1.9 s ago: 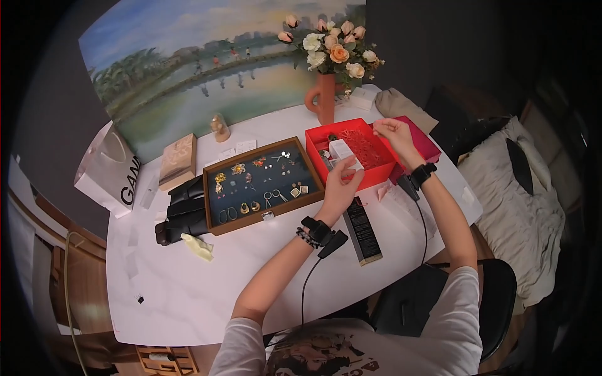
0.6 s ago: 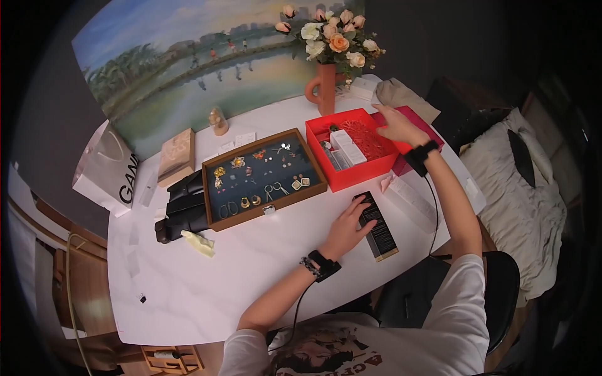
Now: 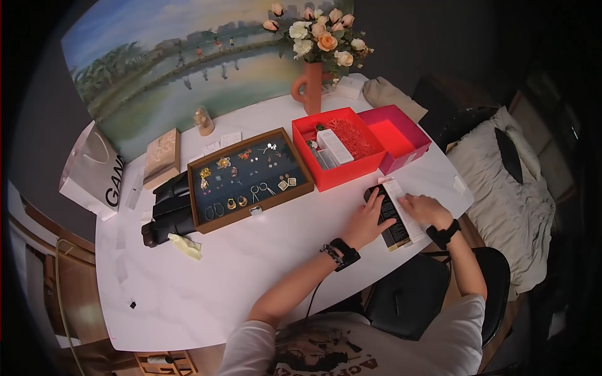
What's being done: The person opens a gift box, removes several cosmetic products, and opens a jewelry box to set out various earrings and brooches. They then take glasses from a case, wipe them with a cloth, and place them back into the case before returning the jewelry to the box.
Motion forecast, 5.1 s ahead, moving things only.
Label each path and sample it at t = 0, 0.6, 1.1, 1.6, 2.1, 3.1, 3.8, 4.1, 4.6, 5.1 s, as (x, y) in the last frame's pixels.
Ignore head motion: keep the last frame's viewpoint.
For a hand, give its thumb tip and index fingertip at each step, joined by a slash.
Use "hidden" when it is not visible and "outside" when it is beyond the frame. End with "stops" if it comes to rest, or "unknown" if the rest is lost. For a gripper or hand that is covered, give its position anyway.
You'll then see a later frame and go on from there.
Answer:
long white cosmetic box: (404, 210) (401, 199) (400, 192) stops
pale pink cosmetic box: (335, 148) (331, 143) (374, 165) (375, 223) (380, 219) stops
small silver cosmetic box: (329, 159) (326, 160) (329, 158) (348, 170) (361, 232) (366, 240) stops
slim dark lipstick box: (320, 160) (320, 160) (320, 160) (320, 160) (320, 160) (318, 158) (315, 164) (337, 226) (333, 233) (347, 242)
small round cosmetic jar: (320, 129) (320, 129) (320, 129) (320, 129) (320, 129) (327, 124) (328, 106) (330, 106) (353, 220) (352, 217)
left hand: (393, 220)/(380, 197) (325, 160)/(322, 152) (335, 169)/(327, 153) (358, 183)/(344, 154) (362, 222)/(356, 196) (324, 161)/(315, 141) (316, 155)/(309, 142) (340, 213)/(337, 205) (334, 220)/(331, 208) (351, 243)/(345, 220)
right hand: (401, 206)/(408, 196) (334, 151)/(343, 138) (377, 168)/(377, 136) (375, 233)/(370, 203) (370, 169)/(368, 165) (329, 128)/(330, 125) (330, 110)/(333, 107) (334, 111)/(335, 107) (357, 223)/(354, 216) (363, 245)/(358, 234)

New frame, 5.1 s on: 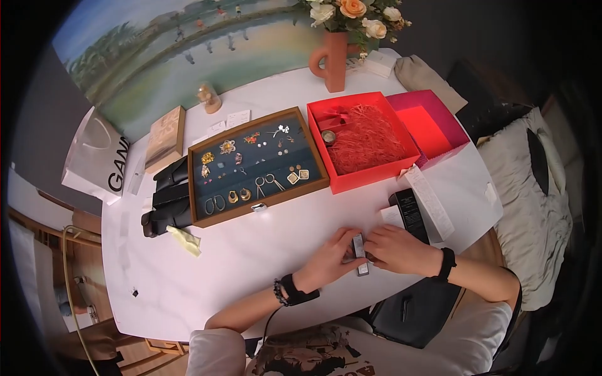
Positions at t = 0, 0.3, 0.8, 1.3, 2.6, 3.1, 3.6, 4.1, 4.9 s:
small silver-lidded jar: (328, 137) (328, 137) (328, 137) hidden (348, 219) stops
small red box with bow: (331, 119) (331, 119) (331, 119) (336, 117) (393, 185) (374, 195) (366, 203) (366, 199) (364, 204)
left hand: (363, 261)/(360, 232) (364, 263)/(361, 231) (377, 266)/(360, 222) (336, 141)/(331, 129) (351, 225)/(350, 211) (345, 179)/(344, 164) (347, 193)/(351, 188) (349, 180)/(348, 173) (344, 177)/(343, 161)
right hand: (377, 263)/(373, 251) (378, 260)/(377, 248) (372, 230)/(372, 221) (352, 121)/(356, 117) (401, 177)/(394, 161) (381, 197)/(382, 178) (374, 198)/(376, 181) (373, 196)/(375, 182) (398, 116)/(396, 119)

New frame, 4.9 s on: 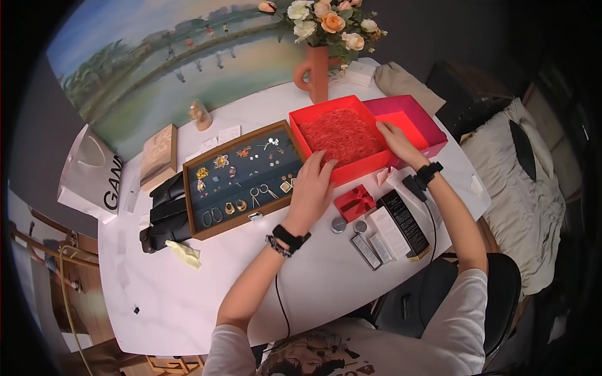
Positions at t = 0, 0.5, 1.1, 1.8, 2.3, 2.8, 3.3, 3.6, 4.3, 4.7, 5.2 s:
red gift box with shredded paper: (340, 139) (324, 146) stops
wooden jewelry box with glass lid: (245, 179) (245, 179) (245, 179) (242, 179) (230, 191) (242, 181) (243, 182) (242, 183) (240, 184) (244, 203) (247, 215)
left hand: (334, 180)/(332, 165) (340, 230)/(336, 215) (233, 233)/(227, 220) (221, 231)/(218, 224) (221, 233)/(217, 228) (224, 232)/(223, 223) (224, 231)/(223, 223) (225, 232)/(223, 224) (227, 231)/(224, 225) (231, 253)/(228, 248) (236, 268)/(234, 263)
right hand: (380, 120)/(378, 124) (364, 225)/(371, 190) (277, 249)/(275, 236) (252, 215)/(251, 225) (220, 162)/(217, 172) (197, 96)/(192, 79) (203, 98)/(193, 73) (200, 104)/(193, 77) (248, 223)/(253, 214) (254, 248)/(260, 237) (253, 251)/(266, 251)

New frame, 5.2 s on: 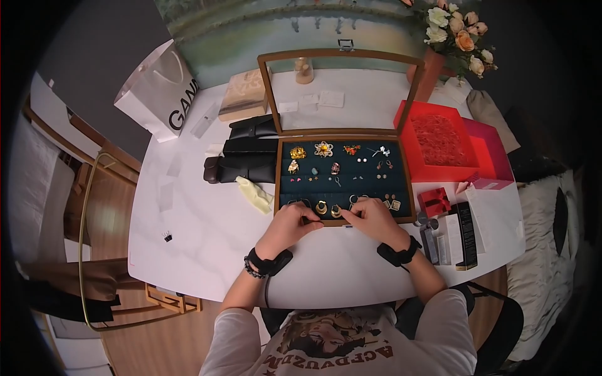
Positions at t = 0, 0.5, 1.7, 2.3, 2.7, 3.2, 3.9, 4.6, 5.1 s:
chunky gold earring: (322, 207) (322, 207) (324, 206) (300, 240) stops
chunky gold earring: (336, 211) (334, 210) (337, 210) (317, 228) (306, 238) stops
oval hoop earring: (287, 173) (287, 173) (287, 173) (287, 173) (287, 173) (293, 208) hidden hidden (325, 234)
oval hoop earring: (298, 171) (298, 171) (298, 171) (298, 171) (298, 171) (306, 208) (321, 207) (328, 207) (338, 239)
left hand: (320, 226)/(317, 220) (316, 214)/(310, 200) (327, 207)/(321, 192) (298, 235)/(301, 233) (295, 237)/(297, 233) (296, 212)/(293, 210) (330, 252)/(326, 251) (333, 242)/(325, 243) (330, 244)/(322, 244)
right hand: (343, 214)/(353, 218) (332, 215)/(338, 206) (341, 212)/(349, 205) (320, 224)/(323, 218) (307, 245)/(311, 240) (313, 217)/(314, 214) (327, 207)/(332, 204) (335, 201)/(342, 201) (338, 230)/(343, 230)

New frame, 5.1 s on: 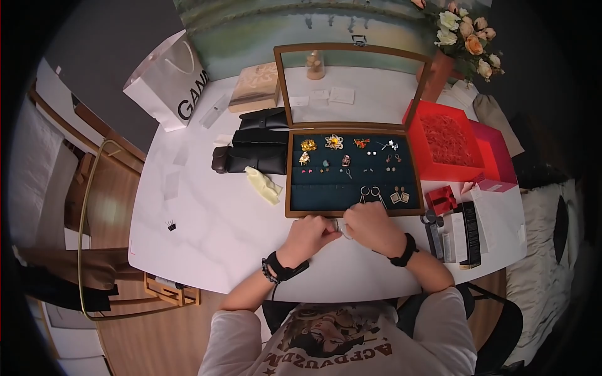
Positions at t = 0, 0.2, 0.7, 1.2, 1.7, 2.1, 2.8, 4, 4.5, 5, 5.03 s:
ring earring with dangling bars: (364, 194) (364, 194) (366, 192) (371, 192) (368, 214) (366, 230) hidden hidden hidden hidden hidden
ring earring with dangling bars: (376, 194) (376, 194) (377, 194) (380, 192) (379, 212) (378, 228) stops
square drop earring: (395, 197) (395, 197) hidden hidden hidden hidden (397, 197) (397, 196) (396, 223) (394, 229) (394, 229)
left hand: (338, 235)/(331, 235) (338, 237)/(330, 236) (365, 202)/(357, 195) (372, 197)/(369, 191) (372, 228)/(371, 223) (370, 226)/(367, 222) (386, 233)/(378, 226) (384, 213)/(379, 206) (400, 217)/(397, 211) (395, 226)/(392, 222) (395, 226)/(392, 221)
right hand: (347, 221)/(352, 222) (345, 227)/(348, 229) (379, 191)/(386, 186) (384, 191)/(387, 188) (384, 230)/(386, 228) (386, 210)/(391, 207) (400, 198)/(406, 191) (401, 191)/(403, 187) (408, 190)/(409, 186) (406, 188)/(409, 181) (407, 188)/(409, 181)

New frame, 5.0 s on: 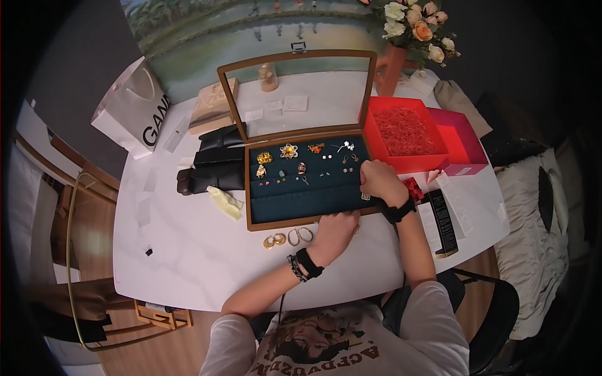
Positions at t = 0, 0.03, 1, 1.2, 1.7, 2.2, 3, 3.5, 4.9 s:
square drop earring: (357, 229) (356, 229) hidden hidden (346, 224) stops
square drop earring: (366, 196) (366, 196) (358, 224) (356, 222) hidden hidden hidden hidden hidden
tiny pink stud earring: (261, 183) (261, 183) (261, 183) (261, 183) hidden hidden (260, 183) (257, 190) (268, 260)
tiny pink stud earring: (267, 182) (267, 182) (267, 182) (267, 182) (267, 182) (267, 182) (267, 182) (266, 181) (272, 259)
left hand: (357, 226)/(353, 222) (356, 226)/(353, 222) (349, 239)/(341, 236) (347, 238)/(339, 234) (268, 177)/(261, 171) (260, 180)/(254, 170) (259, 183)/(254, 181) (253, 193)/(251, 190) (277, 185)/(274, 180)
right hand: (365, 187)/(367, 179) (366, 186)/(367, 179) (363, 227)/(365, 221) (358, 223)/(361, 220) (318, 191)/(319, 190) (283, 180)/(283, 179) (270, 180)/(271, 180) (267, 182)/(268, 182) (284, 180)/(285, 180)

